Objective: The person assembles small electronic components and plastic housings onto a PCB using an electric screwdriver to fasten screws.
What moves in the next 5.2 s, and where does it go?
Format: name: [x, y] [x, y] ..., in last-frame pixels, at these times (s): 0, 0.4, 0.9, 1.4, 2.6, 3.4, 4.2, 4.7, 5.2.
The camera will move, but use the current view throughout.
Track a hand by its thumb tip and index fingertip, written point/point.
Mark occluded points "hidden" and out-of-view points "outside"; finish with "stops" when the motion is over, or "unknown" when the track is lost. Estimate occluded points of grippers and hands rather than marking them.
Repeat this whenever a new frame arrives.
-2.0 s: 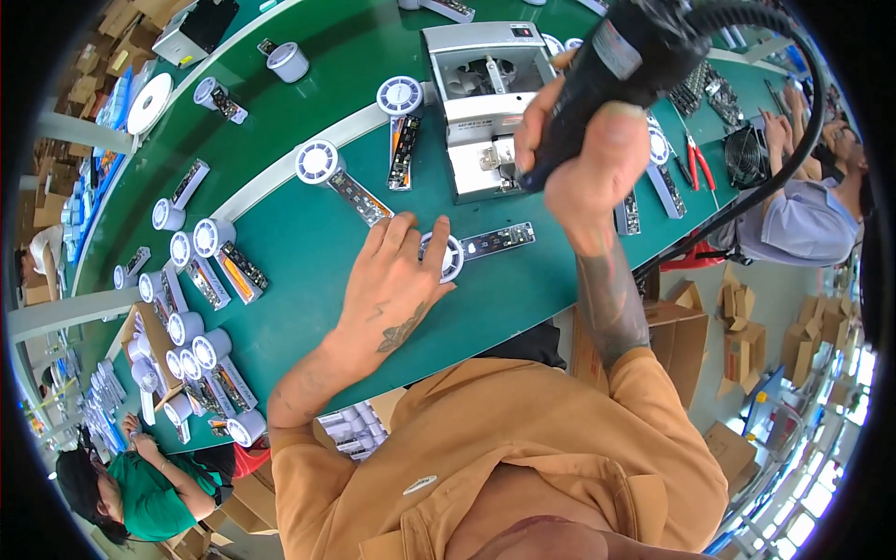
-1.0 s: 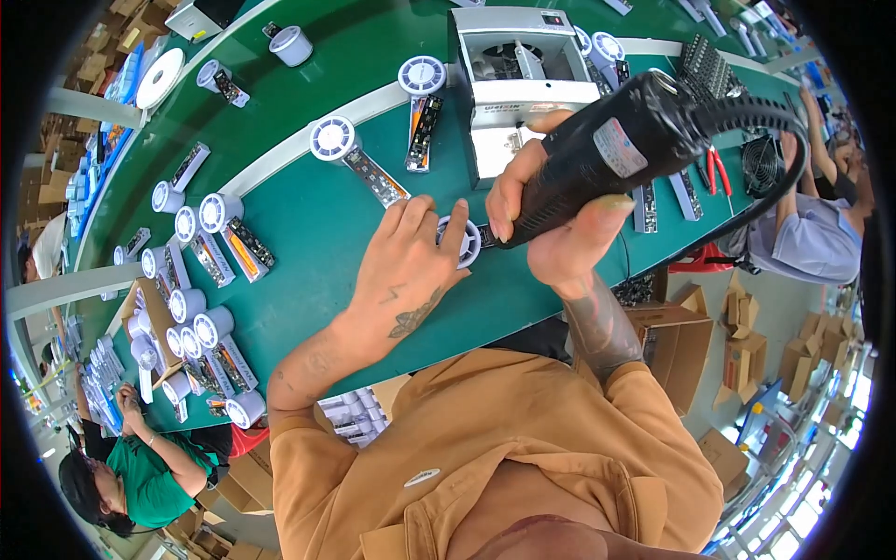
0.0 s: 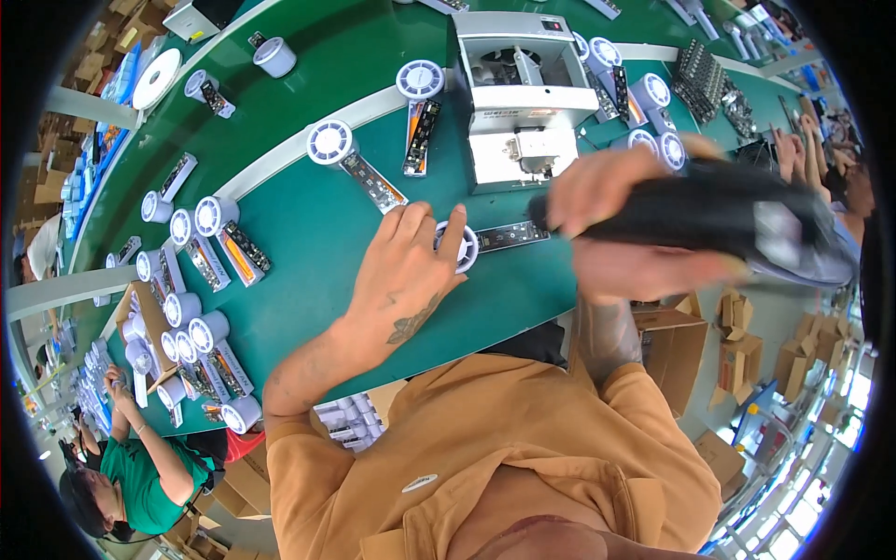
black electric screwdriver: [693, 217] [754, 194] [623, 112] [593, 160] [617, 240] [630, 262] [612, 228] [605, 224] [722, 138]
white handheld fan with exposed circuit board: [490, 239] [491, 239] [492, 239] [471, 242] [470, 242] [296, 93] stops
white handheld fan with exposed circuit board: [209, 92] [209, 92] [209, 92] [209, 92] [209, 92] [181, 120] [263, 192] stops
white handheld fan with exposed circuit board: [272, 55] [272, 55] [272, 55] [272, 55] [272, 55] [272, 55] [272, 55] [206, 95] [602, 300]
right hand: [735, 304]/[647, 135] [802, 298]/[709, 139] [660, 152]/[566, 77] [638, 215]/[529, 115] [626, 311]/[531, 195] [670, 282]/[625, 223] [646, 240]/[601, 200] [643, 229]/[590, 182] [749, 196]/[678, 73]

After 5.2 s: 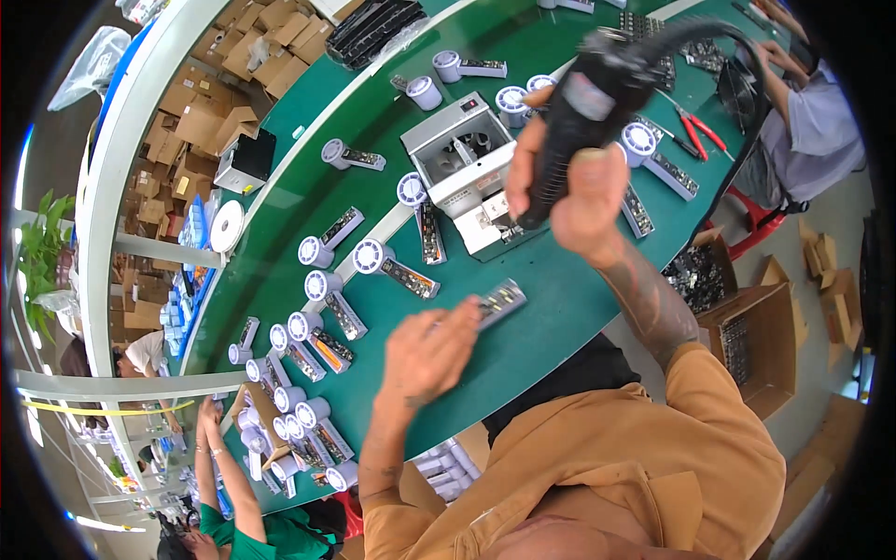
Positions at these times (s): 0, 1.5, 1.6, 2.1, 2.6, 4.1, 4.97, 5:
black electric screwdriver: [574, 126] [557, 205] [560, 222] [479, 134] [559, 194] [488, 194] [482, 227] [493, 222]
white handheld fan with exposed circuit board: [483, 311] [495, 308] [496, 310] [499, 303] [499, 301] [498, 301] [490, 310] [490, 309]
left hand: [459, 330]/[468, 313] [492, 334]/[508, 312] [492, 334]/[508, 313] [493, 326]/[511, 303] [494, 325]/[510, 304] [495, 337]/[473, 291] stops
right hand: [599, 161]/[529, 97] [574, 247]/[520, 195] [574, 262]/[518, 212] [482, 170]/[470, 111] [584, 211]/[532, 166] [495, 218]/[463, 180] [517, 263]/[458, 214] [556, 258]/[467, 204]

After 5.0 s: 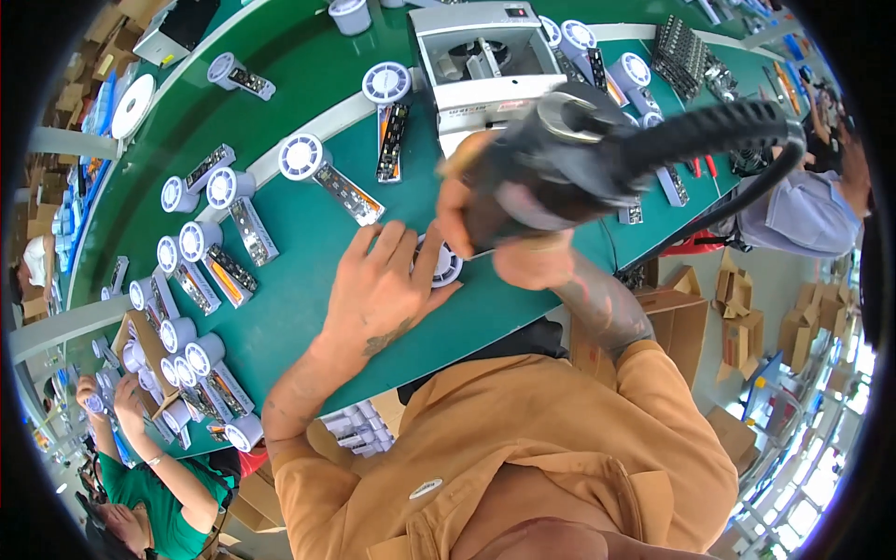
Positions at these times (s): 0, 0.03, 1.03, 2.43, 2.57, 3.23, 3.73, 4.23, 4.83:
black electric screwdriver: [546, 168] [572, 170] [577, 160] [627, 241] [624, 240] [736, 172] [629, 82] [647, 150] [642, 190]
white handheld fan with exposed circuit board: [455, 258] [456, 256] [463, 253] [153, 175] stops
white handheld fan with exposed circuit board: [239, 76] [239, 76] [239, 76] [239, 76] [188, 51] [404, 240] [463, 247] [473, 248] [472, 249]
left hand: [443, 288]/[432, 239] [444, 286]/[434, 236] [448, 284]/[441, 229] [184, 126]/[177, 82] [188, 121]/[194, 77] [360, 268]/[333, 221] [457, 278]/[436, 234] [488, 258]/[489, 238] [486, 262]/[488, 241]
right hand: [615, 247]/[488, 131] [659, 258]/[519, 125] [614, 227]/[503, 122] [666, 249]/[623, 204] [665, 253]/[618, 201] [789, 258]/[704, 93] [667, 128]/[569, 53] [694, 196]/[593, 107] [693, 256]/[584, 135]

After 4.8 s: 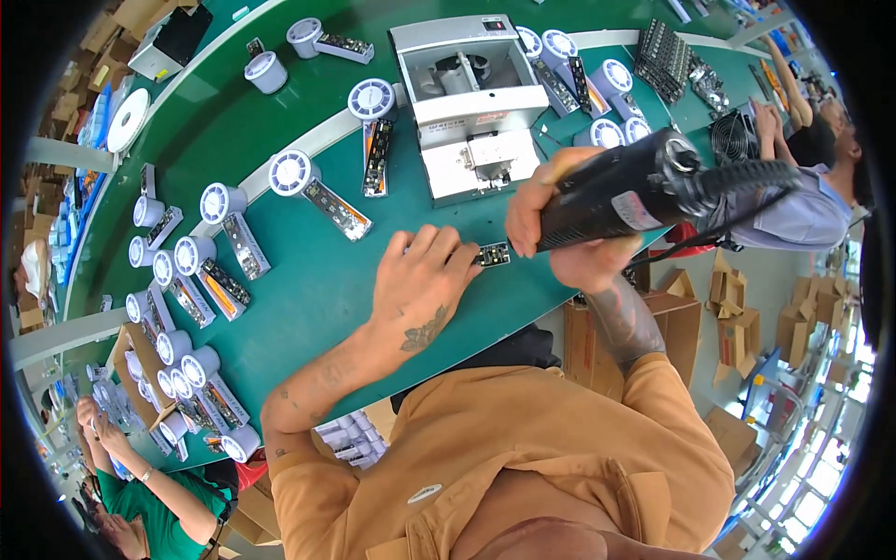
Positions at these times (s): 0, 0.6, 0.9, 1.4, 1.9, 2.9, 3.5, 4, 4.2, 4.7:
black electric screwdriver: [616, 193] [618, 148] [604, 149] [607, 174] [620, 201] [512, 125] [515, 130] [522, 136] [522, 143] [678, 107]
right hand: [669, 256]/[558, 141] [647, 191]/[554, 108] [640, 190]/[548, 116] [626, 243]/[542, 140] [672, 275]/[570, 170] [545, 179]/[451, 107] [549, 191]/[443, 114] [536, 198]/[449, 118] [527, 216]/[439, 133] [730, 179]/[582, 97]

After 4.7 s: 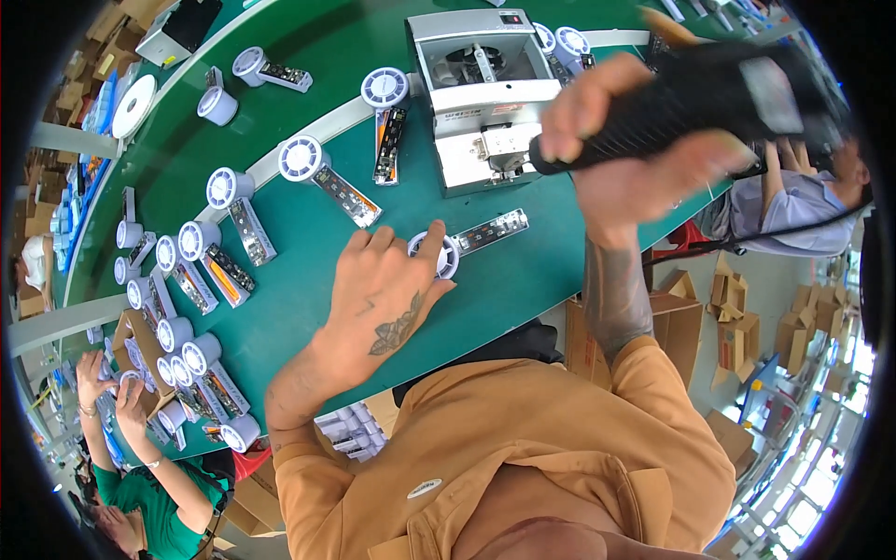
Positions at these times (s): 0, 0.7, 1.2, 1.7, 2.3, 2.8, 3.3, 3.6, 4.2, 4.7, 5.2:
black electric screwdriver: [686, 105] [564, 139] [543, 193] [631, 227] [621, 301] [696, 128] [616, 130] [604, 131] [605, 149] [670, 113] [627, 157]
white handheld fan with exposed circuit board: [469, 241] [457, 245] [439, 251] [162, 152] [166, 179] stops
white handheld fan with exposed circuit board: [216, 99] [216, 99] [216, 99] [216, 99] [197, 114] [418, 149] [451, 247] stops
left hand: [441, 289]/[435, 233] [442, 288]/[434, 230] [436, 288]/[428, 235] [180, 196]/[163, 156] [207, 115]/[191, 115] [311, 220]/[312, 180] [433, 279]/[454, 257] stops
right hand: [734, 175]/[594, 93] [614, 186]/[501, 101] [529, 276]/[455, 182] [692, 249]/[636, 184] [609, 353]/[599, 234] [742, 209]/[649, 62] [654, 167]/[567, 91] [641, 157]/[560, 104] [638, 199]/[554, 121] [718, 175]/[582, 44] [677, 192]/[576, 115]

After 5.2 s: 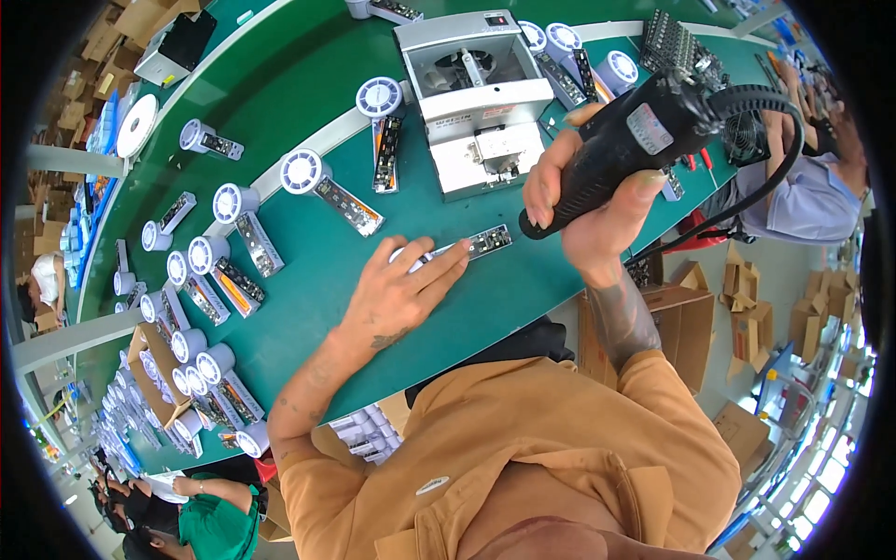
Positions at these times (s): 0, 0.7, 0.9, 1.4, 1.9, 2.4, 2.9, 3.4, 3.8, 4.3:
black electric screwdriver: [619, 154] [617, 202] [629, 223] [592, 63] [524, 124] [544, 126] [535, 133] [676, 99] [583, 100] [562, 161]
white handheld fan with exposed circuit board: [452, 251] [453, 253] [453, 248] [472, 241] [464, 247] [464, 246] [463, 247] [476, 243] [474, 244] [466, 247]
left hand: [438, 284]/[457, 260] [441, 286]/[459, 262] [440, 283]/[461, 258] [462, 291]/[462, 240] [444, 285]/[434, 226] stops
right hand: [669, 188]/[567, 114] [641, 262]/[554, 152] [646, 293]/[568, 174] [605, 110]/[520, 50] [572, 152]/[470, 91] [610, 154]/[486, 90] [586, 175]/[463, 111] [735, 143]/[569, 45] [626, 133]/[523, 67] [615, 203]/[496, 126]

